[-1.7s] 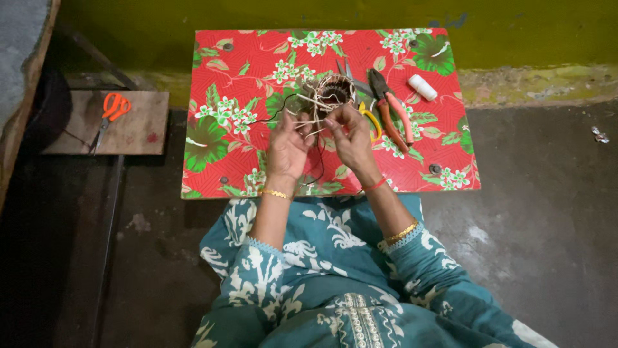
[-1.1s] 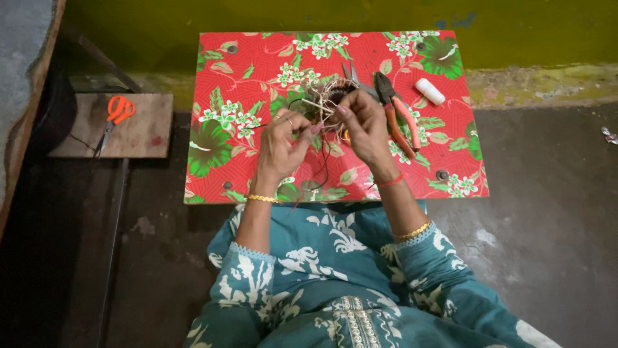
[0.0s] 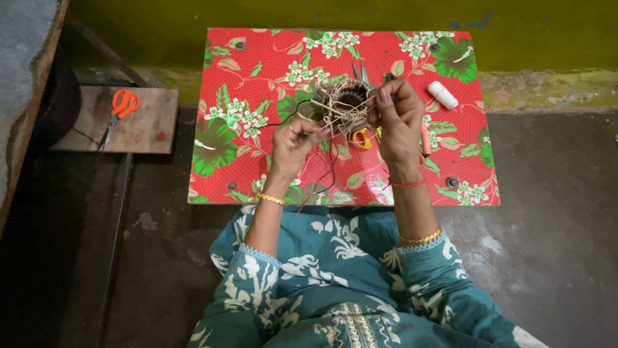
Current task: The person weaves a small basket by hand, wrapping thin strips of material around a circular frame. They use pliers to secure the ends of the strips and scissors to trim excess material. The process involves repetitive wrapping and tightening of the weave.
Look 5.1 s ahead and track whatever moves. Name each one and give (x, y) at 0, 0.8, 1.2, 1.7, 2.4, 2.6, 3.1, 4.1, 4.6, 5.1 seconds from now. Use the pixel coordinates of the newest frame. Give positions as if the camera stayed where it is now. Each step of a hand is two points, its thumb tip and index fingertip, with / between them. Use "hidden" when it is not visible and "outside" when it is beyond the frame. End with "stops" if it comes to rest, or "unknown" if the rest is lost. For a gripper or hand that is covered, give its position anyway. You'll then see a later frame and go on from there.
long thin cream string: (348, 114) (339, 116) (287, 121) (285, 121) (297, 137) (316, 137) (415, 69) (410, 98) (361, 118) (361, 146)
left hand: (322, 134)/(319, 132) (309, 129)/(306, 131) (262, 115)/(260, 115) (241, 116)/(254, 112) (273, 121)/(273, 103) (292, 107)/(287, 88) (317, 103)/(318, 100) (354, 110)/(359, 101) (342, 107)/(342, 76) (266, 120)/(258, 112)
right hand: (383, 90)/(381, 96) (389, 95)/(387, 103) (347, 176)/(349, 170) (360, 97)/(364, 96) (339, 108)/(344, 106) (357, 81)/(356, 91) (480, 61)/(464, 68) (420, 73)/(400, 82) (365, 111)/(361, 108) (363, 136)/(374, 120)

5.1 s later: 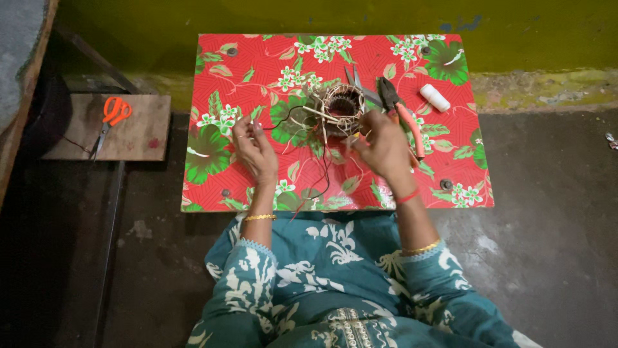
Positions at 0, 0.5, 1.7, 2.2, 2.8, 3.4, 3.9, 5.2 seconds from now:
long thin cream string: (353, 150) (363, 134) (357, 143) (378, 87) hidden hidden hidden hidden
left hand: (258, 125)/(251, 118) (263, 128)/(261, 127) (271, 129)/(267, 129) stops
right hand: (355, 140)/(365, 124) (368, 112)/(374, 115) (361, 131)/(366, 124) (376, 70)/(376, 69) (358, 77)/(361, 46) (333, 107)/(327, 98) (329, 112)/(328, 109) (330, 110)/(333, 103)

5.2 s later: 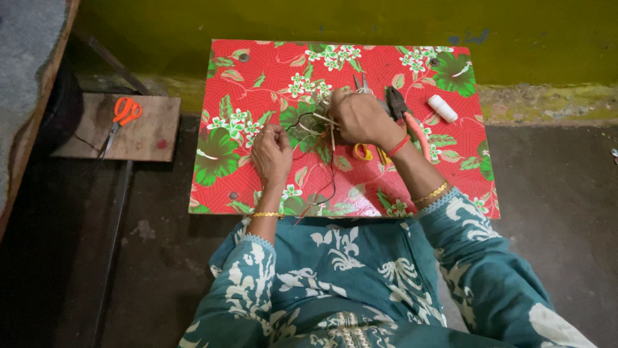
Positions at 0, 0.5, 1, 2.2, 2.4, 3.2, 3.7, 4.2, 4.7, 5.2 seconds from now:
left hand: (282, 133)/(279, 132) (282, 130)/(277, 129) (319, 115)/(319, 116) (332, 124)/(328, 122) (332, 122)/(328, 122) (329, 113)/(324, 117) (333, 120)/(328, 124) (325, 116)/(322, 116) (312, 116)/(314, 119) (338, 114)/(325, 117)
right hand: (341, 115)/(344, 108) (346, 109)/(349, 106) (377, 113)/(380, 103) stops

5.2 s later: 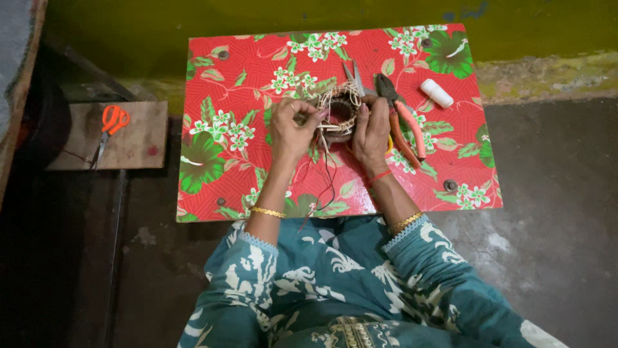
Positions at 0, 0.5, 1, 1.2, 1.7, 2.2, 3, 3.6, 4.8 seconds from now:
left hand: (323, 113)/(310, 117) (320, 117)/(313, 121) (298, 101)/(298, 110) (324, 114)/(311, 119) (312, 107)/(312, 115) (321, 113)/(316, 116) (322, 113)/(310, 119) (302, 102)/(301, 110) (320, 110)/(313, 111)

